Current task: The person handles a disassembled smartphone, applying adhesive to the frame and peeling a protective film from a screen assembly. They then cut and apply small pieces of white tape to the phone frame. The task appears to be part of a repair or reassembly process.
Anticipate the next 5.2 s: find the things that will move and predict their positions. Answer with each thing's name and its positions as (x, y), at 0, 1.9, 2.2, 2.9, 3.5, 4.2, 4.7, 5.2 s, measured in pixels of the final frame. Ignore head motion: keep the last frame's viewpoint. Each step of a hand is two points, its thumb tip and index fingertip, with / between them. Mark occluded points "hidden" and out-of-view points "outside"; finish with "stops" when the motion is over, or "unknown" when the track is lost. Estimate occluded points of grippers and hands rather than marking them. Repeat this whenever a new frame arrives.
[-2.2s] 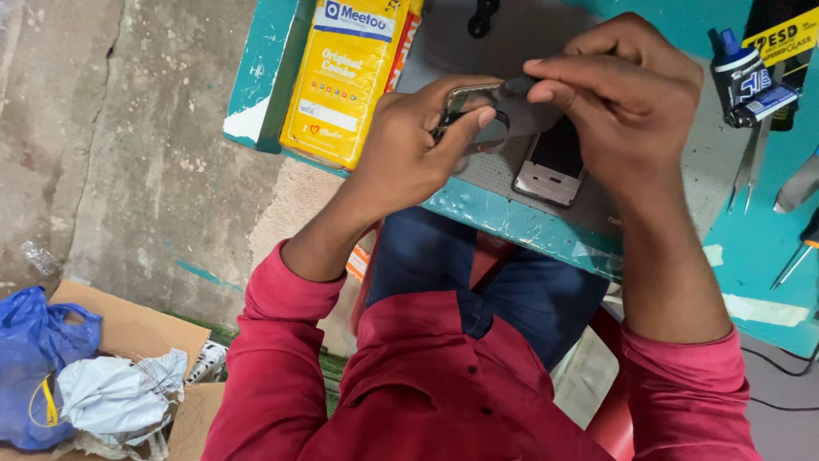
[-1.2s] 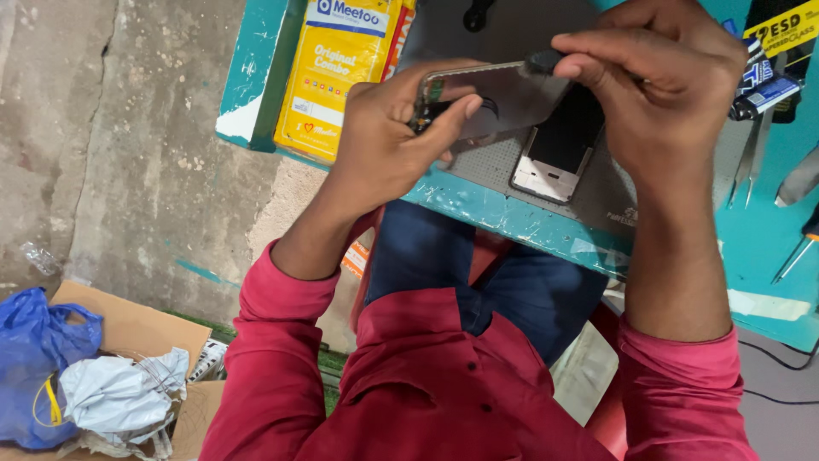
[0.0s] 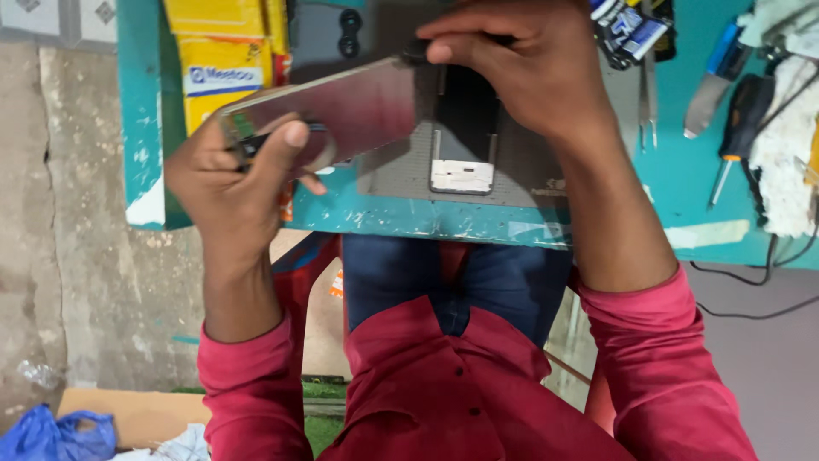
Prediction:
phone screen assembly with flex cable: (326, 118) (337, 74) (338, 79) (351, 96) stops
white tape roll: hidden hidden hidden (498, 184) (496, 197) (497, 192) (516, 175) (529, 176)
left hand: (295, 124)/(290, 113) (332, 94)/(301, 94) (323, 91)/(300, 86) (494, 220)/(493, 158) (492, 232)/(492, 163) (488, 231)/(492, 181) (504, 196)/(505, 172) (515, 191)/(517, 170)

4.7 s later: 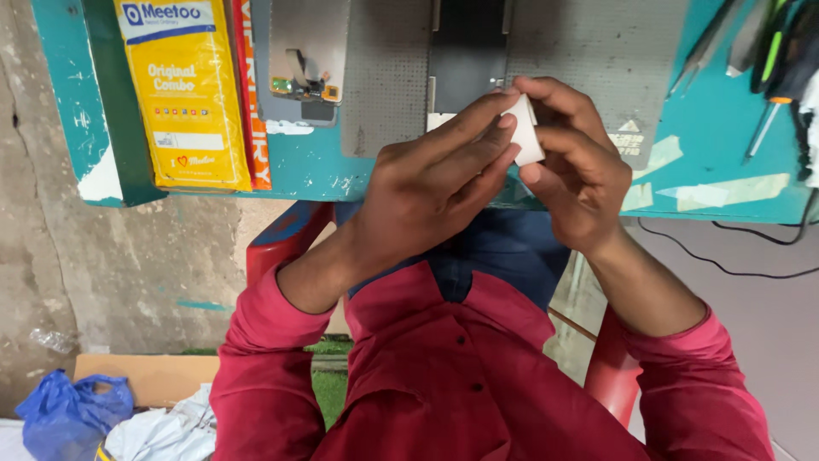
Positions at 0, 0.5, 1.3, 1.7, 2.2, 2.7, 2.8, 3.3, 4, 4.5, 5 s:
white tape roll: (523, 131) (540, 132) (546, 159) (549, 143) (539, 137) (534, 140) (533, 140) (526, 139) stops
left hand: (509, 158)/(509, 128) (522, 151)/(523, 125) (526, 182)/(541, 138) (557, 181)/(547, 113) (522, 172)/(533, 115) (514, 168)/(520, 132) (513, 165)/(521, 133) (501, 157)/(514, 129) (497, 158)/(509, 124) (496, 159)/(508, 131) (492, 156)/(493, 141)
right hand: (518, 170)/(513, 133) (529, 172)/(519, 133) (561, 187)/(533, 159) (586, 150)/(562, 131) (543, 184)/(525, 142) (530, 170)/(523, 142) (525, 172)/(521, 141) (513, 168)/(515, 140) (510, 166)/(515, 141) (510, 165)/(516, 142) (490, 169)/(508, 142)

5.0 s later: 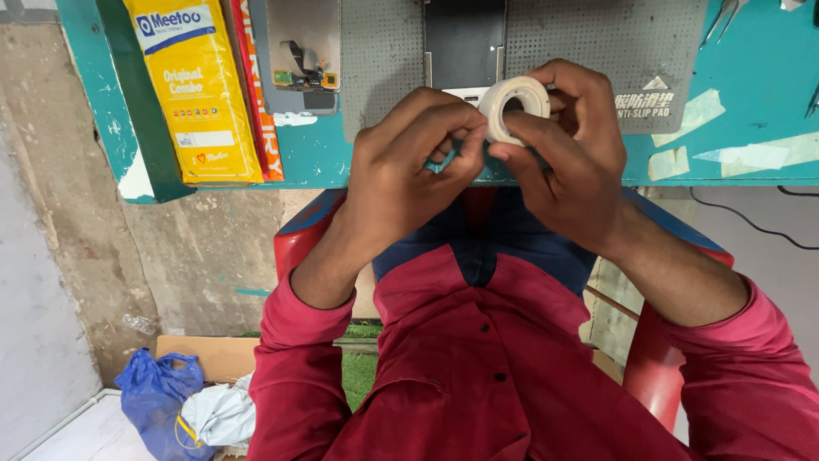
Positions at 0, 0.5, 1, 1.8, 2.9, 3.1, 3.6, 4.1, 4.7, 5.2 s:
white tape roll: (516, 113) (513, 114) (516, 110) (519, 124) (527, 125) (529, 126) (531, 121) (529, 121) (522, 126) (512, 135)
small piece of white tape: hidden hidden hidden (429, 112) hidden hidden (408, 172) (399, 175) hidden hidden
left hand: (480, 134)/(475, 118) (479, 133)/(467, 124) (484, 137)/(480, 103) (422, 114)/(430, 110) (395, 184)/(399, 170) (395, 184)/(400, 170) (414, 200)/(401, 172) (409, 200)/(405, 184) (493, 180)/(475, 113) (524, 184)/(510, 99)
right hand: (485, 148)/(503, 117) (490, 149)/(505, 122) (503, 144)/(515, 116) (552, 148)/(519, 135) (559, 147)/(527, 124) (560, 150)/(529, 125) (562, 148)/(531, 121) (561, 148)/(530, 121) (555, 161)/(529, 130) (535, 165)/(512, 137)

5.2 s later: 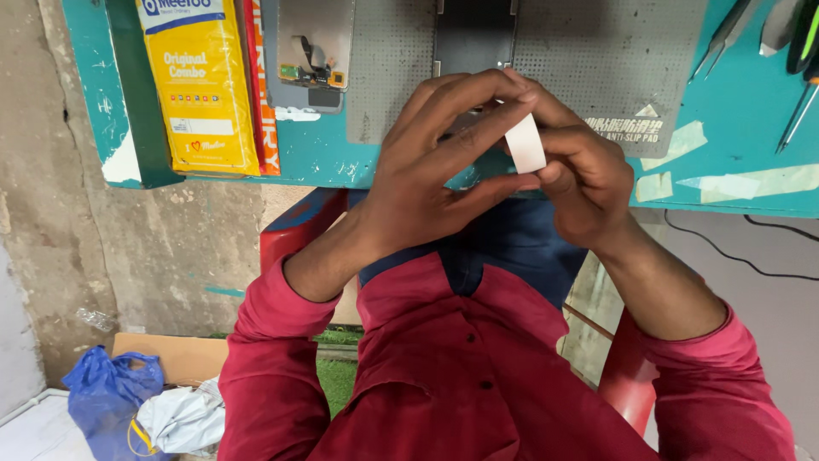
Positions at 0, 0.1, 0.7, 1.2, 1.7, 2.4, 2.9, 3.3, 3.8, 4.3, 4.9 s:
white tape roll: (525, 141) (525, 137) (531, 126) (524, 112) (539, 108) (537, 98) (539, 106) (531, 126) (530, 132) (534, 129) (513, 121)
left hand: (531, 189)/(530, 105) (532, 188)/(531, 102) (524, 168)/(521, 99) (498, 112)/(513, 91) (493, 102)/(512, 145) (493, 108)/(516, 165) (506, 125)/(513, 149) (508, 131)/(504, 90) (504, 121)/(503, 107) (511, 142)/(510, 96) (518, 171)/(501, 84)
right hand: (544, 171)/(521, 145) (545, 170)/(521, 145) (547, 168)/(531, 134) (516, 148)/(522, 120) (536, 152)/(526, 122) (534, 144)/(520, 110) (555, 152)/(531, 120) (548, 159)/(520, 131) (551, 158)/(510, 135) (548, 164)/(515, 134) (548, 147)/(523, 117)

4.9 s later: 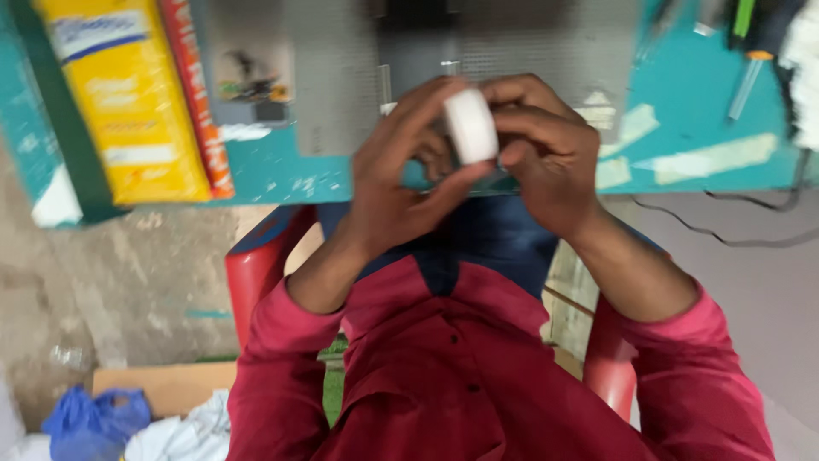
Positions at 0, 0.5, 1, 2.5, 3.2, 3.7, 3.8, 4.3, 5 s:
white tape roll: (470, 125) (459, 145) (483, 144) (490, 148) (489, 148) (490, 148) (489, 148) (493, 149) (494, 153)
left hand: (483, 173)/(453, 89) (478, 171)/(451, 97) (499, 184)/(468, 106) (505, 187)/(482, 108) (507, 188)/(487, 111) (506, 184)/(487, 111) (505, 183)/(488, 111) (502, 185)/(489, 116) (510, 183)/(487, 116)
right hand: (502, 151)/(479, 120) outside unknown

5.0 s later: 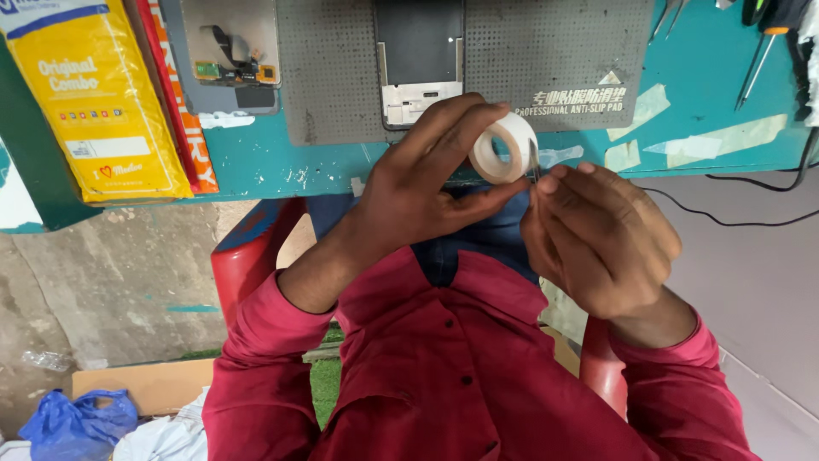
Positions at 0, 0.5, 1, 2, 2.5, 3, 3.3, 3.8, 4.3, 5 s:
white tape roll: (503, 147) (504, 137) (516, 134) (526, 138) (520, 141) (521, 140) (522, 140) (526, 140) (514, 154) (520, 142)
metal scalpel blade: (534, 164) (604, 119) (675, 74) stops
left hand: (517, 179)/(499, 106) (519, 182)/(498, 92) (525, 186)/(506, 92) (492, 168)/(511, 142) (488, 161)/(498, 144) (493, 145)/(488, 130) (494, 151)/(492, 135) (502, 161)/(500, 144) (495, 146)/(498, 128) (497, 166)/(505, 143)
right hand: (537, 180)/(542, 196) (696, 116)/(696, 91) (548, 179)/(589, 128) (524, 150)/(541, 143) (520, 150)/(531, 138) (519, 152)/(533, 143) (514, 154)/(534, 145) (515, 152)/(532, 139) (522, 156)/(522, 156) (527, 151)/(538, 146)

